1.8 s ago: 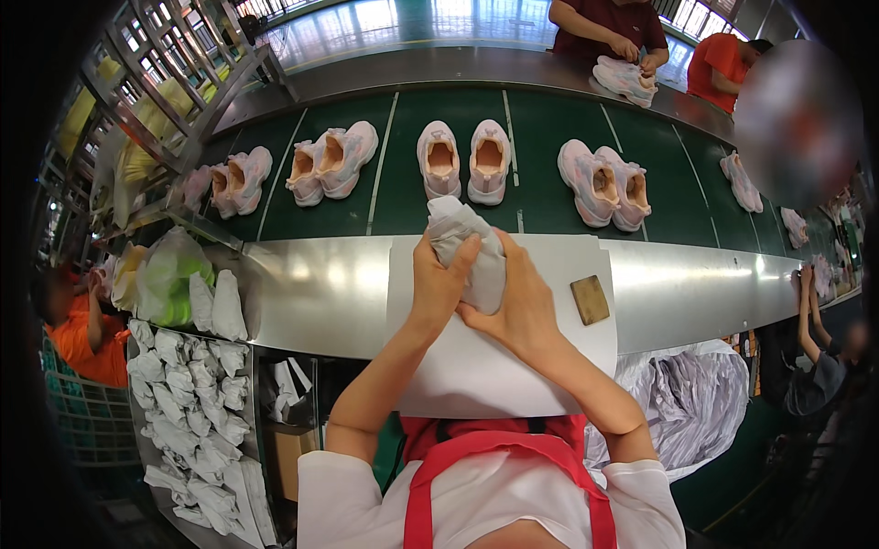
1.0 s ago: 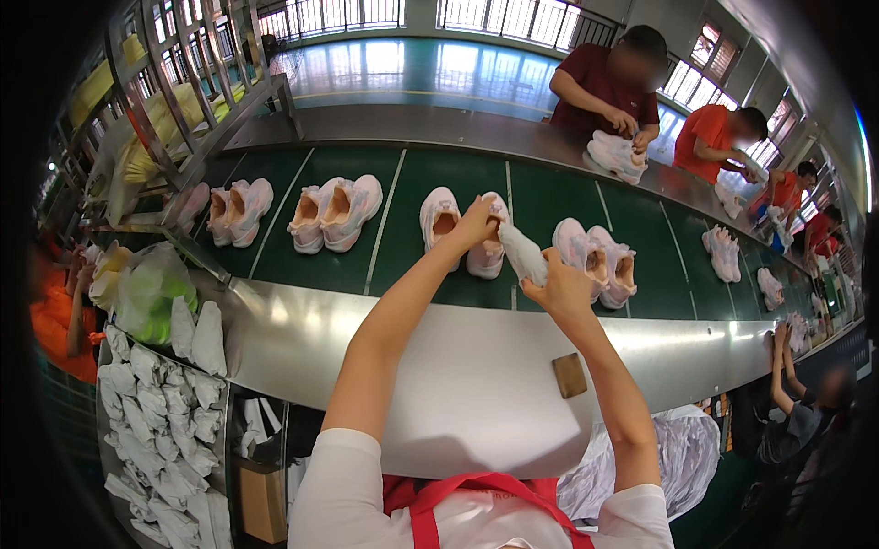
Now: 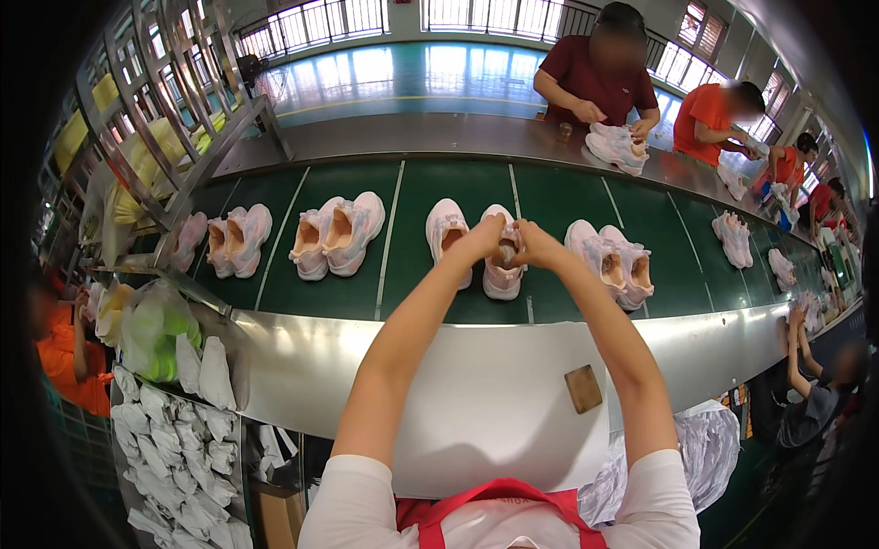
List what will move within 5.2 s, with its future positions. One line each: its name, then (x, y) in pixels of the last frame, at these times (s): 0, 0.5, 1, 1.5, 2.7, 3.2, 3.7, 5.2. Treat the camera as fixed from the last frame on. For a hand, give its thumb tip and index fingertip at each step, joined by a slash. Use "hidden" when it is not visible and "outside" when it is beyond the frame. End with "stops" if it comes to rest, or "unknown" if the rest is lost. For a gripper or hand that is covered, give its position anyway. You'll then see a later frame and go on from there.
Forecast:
brown rectangular block: (584, 388) (584, 388) (577, 376) (565, 371) (541, 381) stops
white paper sheet: (494, 408) (494, 408) (494, 408) (514, 426) (515, 457) (524, 466) (552, 450) (499, 469)
crumpled lilac-white tissue paper: hidden hidden hidden hidden (652, 447) (603, 432) (606, 406) (562, 435)
left hand: (500, 257)/(502, 227) (496, 247)/(499, 228) (522, 411)/(528, 405) (509, 400)/(519, 400) (538, 451)/(542, 452) (571, 443)/(591, 437) (554, 367)/(546, 378) (511, 397)/(487, 399)
right hand: (515, 264)/(517, 225) (531, 267)/(536, 239) (568, 383)/(582, 372) (551, 379)/(564, 365) (663, 461)/(654, 456) (610, 475)/(625, 437) (624, 449)/(628, 436) (618, 495)/(623, 491)

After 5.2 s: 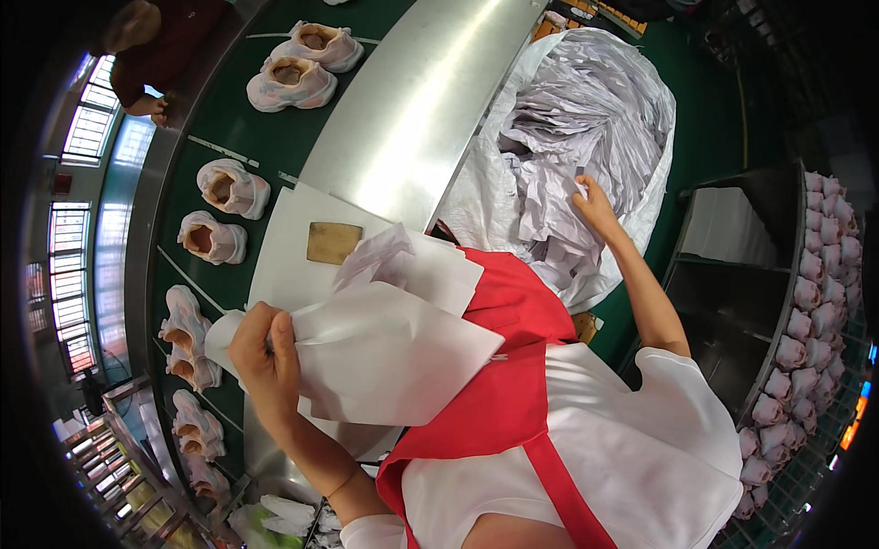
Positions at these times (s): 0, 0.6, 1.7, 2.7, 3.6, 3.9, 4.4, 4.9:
white paper sheet: (371, 350) (334, 411) (252, 416) (261, 347) (244, 371) (225, 366) (216, 355) (202, 239)
crumpled lilac-white tissue paper: (376, 258) (231, 361) (185, 438) hidden hidden hidden hidden hidden
left hand: (280, 310)/(276, 332) (290, 373)/(270, 387) (204, 389)/(198, 395) (298, 364)/(237, 352) (228, 389)/(219, 349) (218, 370)/(216, 352) (178, 359)/(186, 335) (189, 238)/(186, 231)
right hand: (573, 193)/(574, 183) (298, 369)/(263, 353) (291, 432)/(184, 367) (254, 378)/(223, 349) (257, 387)/(232, 345) (261, 380)/(217, 330) (246, 381)/(215, 335) (228, 250)/(222, 225)

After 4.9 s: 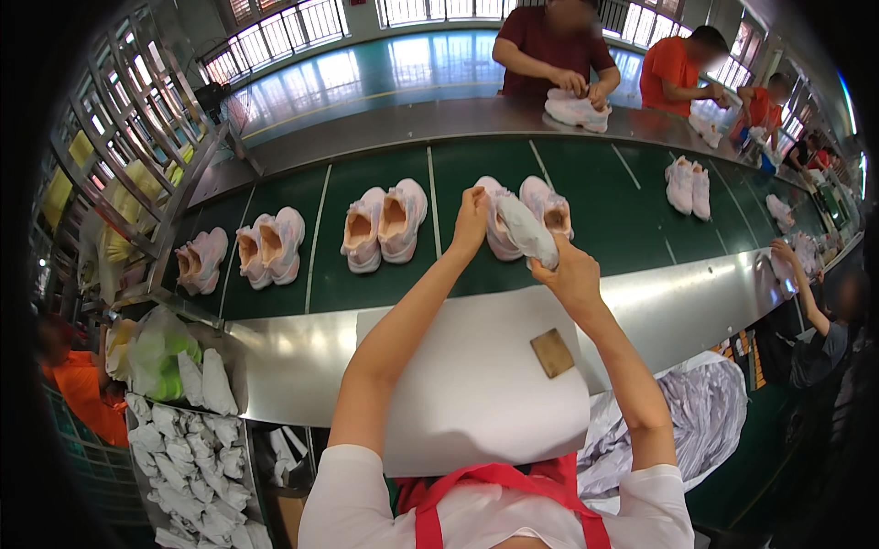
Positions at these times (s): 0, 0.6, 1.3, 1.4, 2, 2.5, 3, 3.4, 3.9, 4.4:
brown rectangular block: (552, 353) (552, 353) (552, 353) (552, 353) (534, 346) (526, 345) (516, 352) stops
white paper sheet: (526, 229) (503, 217) hidden hidden hidden hidden hidden hidden hidden hidden
white paper sheet: (478, 382) (478, 382) (478, 382) (478, 382) (478, 382) (469, 406) (479, 431) (483, 438) (490, 444) (537, 483)
crumpled lilac-white tissue paper: hidden hidden hidden hidden hidden hidden hidden (612, 462) (671, 423) (539, 391)
pale pink sneaker: (496, 217) (500, 225) (499, 229) (502, 228) (515, 230) stops
left hand: (490, 199)/(487, 189) (504, 203)/(502, 197) (503, 204)/(503, 200) (503, 200)/(503, 198) (492, 385)/(504, 369) (473, 382)/(474, 385) (474, 385)/(472, 388) (479, 393)/(479, 394) (488, 407)/(491, 404) (507, 449)/(495, 446)
right hand: (531, 261)/(547, 246) (498, 228)/(506, 220) (505, 212)/(508, 200) (506, 211)/(510, 200) (532, 355)/(544, 340) (517, 357)/(530, 346) (624, 455)/(639, 452) (634, 460)/(638, 464) (689, 442)/(684, 438) (532, 503)/(534, 494)

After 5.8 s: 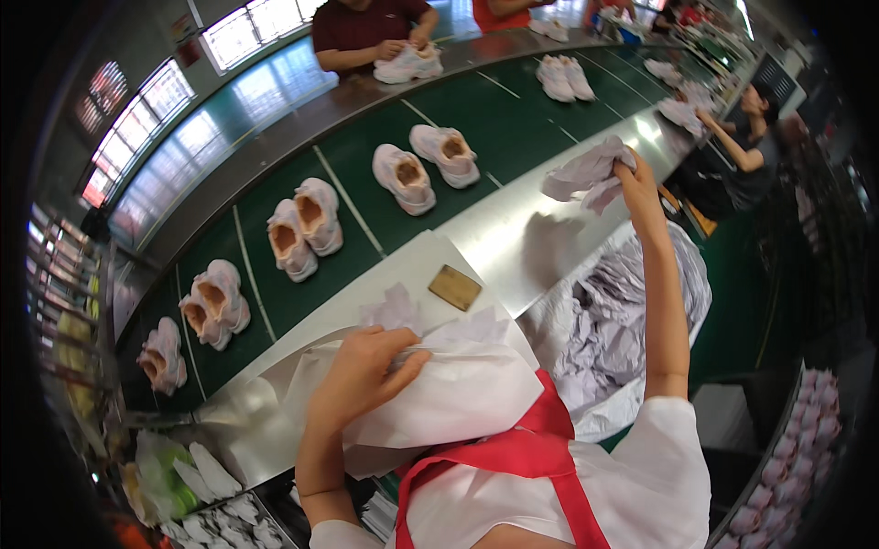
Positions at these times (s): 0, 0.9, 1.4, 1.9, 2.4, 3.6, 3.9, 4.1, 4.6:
white paper sheet: (419, 391) (365, 380) (378, 385) (348, 370) (371, 387) (362, 366) (351, 321) (324, 315) (310, 304)
crumpled lilac-white tissue paper: (419, 318) (274, 325) (302, 307) (249, 300) hidden hidden hidden hidden hidden
crumpled lilac-white tissue paper: (588, 174) (363, 271) (356, 284) (322, 295) hidden hidden hidden hidden hidden
left hand: (426, 360)/(417, 352) (333, 343)/(316, 311) (351, 338)/(334, 314) (293, 318)/(290, 343) (308, 312)/(295, 272) (337, 306)/(373, 309) (328, 330)/(339, 309) (323, 310)/(313, 299) (269, 266)/(293, 273)
right hand: (613, 166)/(604, 156) (373, 293)/(356, 276) (358, 282)/(346, 251) (406, 251)/(395, 199) (366, 397)/(336, 307) (378, 395)/(364, 378) (362, 359)/(349, 301) (354, 351)/(336, 278) (325, 343)/(315, 281)

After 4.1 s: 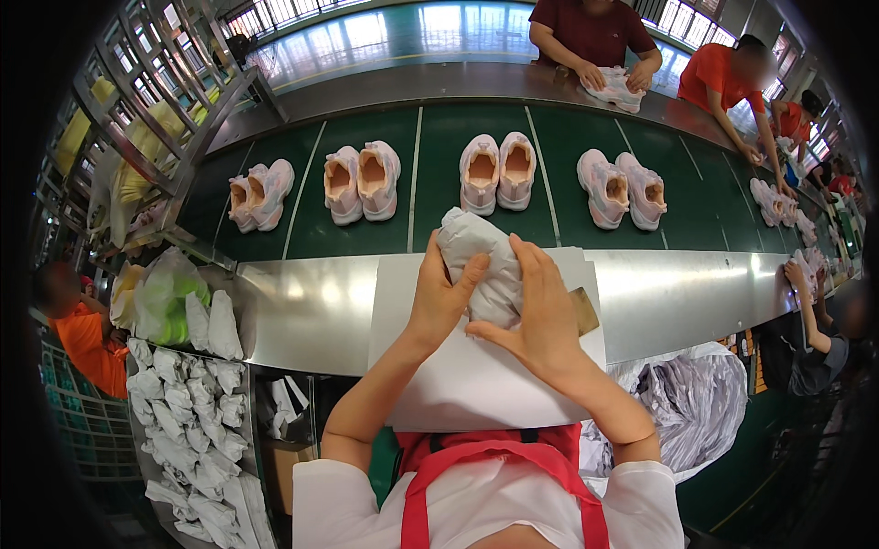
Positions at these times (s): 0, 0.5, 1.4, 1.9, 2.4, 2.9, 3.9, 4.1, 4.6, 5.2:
brown rectangular block: (584, 312) (584, 312) (584, 312) (584, 312) (584, 312) (584, 312) (566, 305) (538, 339) (560, 319) (560, 319)
white paper sheet: (483, 264) (470, 244) (555, 214) (502, 186) (503, 183) (512, 183) (512, 183) hidden hidden hidden
white paper sheet: (481, 371) (481, 371) (481, 371) (481, 371) (481, 371) (481, 371) (481, 371) (515, 334) (555, 390) (540, 394)
pale pink sneaker: (516, 172) (516, 172) (497, 181) (500, 191) (501, 189) (505, 189) (526, 189) stops
left hand: (491, 259)/(477, 242) (454, 185)/(469, 207) (509, 199)/(506, 181) (503, 164)/(501, 162) (504, 167)/(500, 165) (499, 185)/(502, 162) (514, 350)/(521, 339) (512, 346)/(525, 330) (510, 346)/(506, 349) (505, 347)/(498, 347)
right hand: (486, 311)/(522, 240) (462, 288)/(484, 227) (558, 237)/(577, 214) (506, 203)/(517, 187) (508, 194)/(517, 194) (513, 188)/(519, 162) (563, 317)/(574, 303) (543, 344)/(549, 332) (615, 353)/(617, 348) (627, 429)/(627, 427)

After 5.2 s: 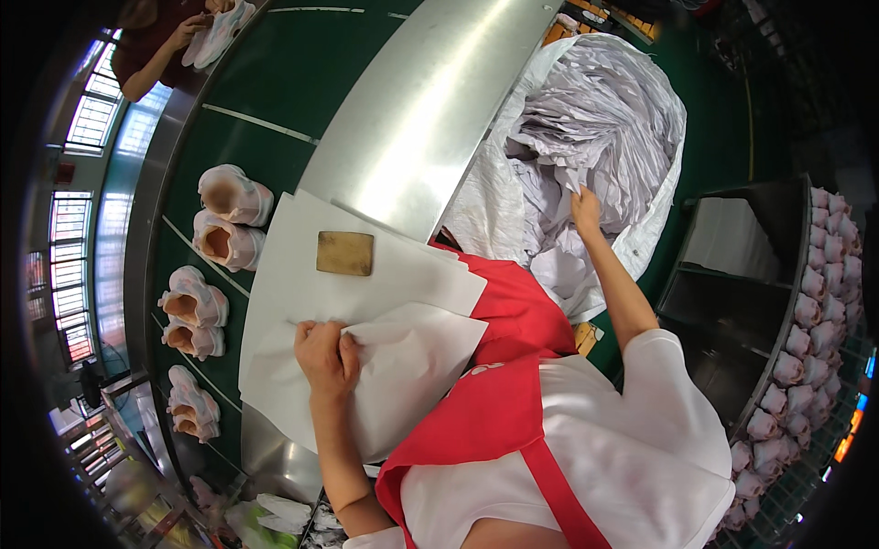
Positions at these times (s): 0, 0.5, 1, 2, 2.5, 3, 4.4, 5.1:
white paper sheet: (385, 364) (377, 377) (438, 406) (405, 420) (349, 451) (272, 485) (255, 407) (207, 378)
crumpled lilac-white tissue paper: (570, 172) (578, 194) (465, 302) (407, 324) (341, 355) (254, 419) hidden hidden
left hand: (344, 333)/(344, 336) (344, 344)/(347, 341) (407, 368)/(397, 364) (389, 404)/(380, 376) (357, 393)/(334, 396) (281, 438)/(209, 430) (232, 383)/(249, 337) (190, 358)/(184, 349)
right hand: (573, 194)/(573, 191) (610, 191)/(605, 198) (451, 346)/(420, 314) (573, 207)/(580, 206) (376, 328)/(354, 310) (341, 448)/(245, 378) (314, 386)/(267, 322) (264, 349)/(223, 289)

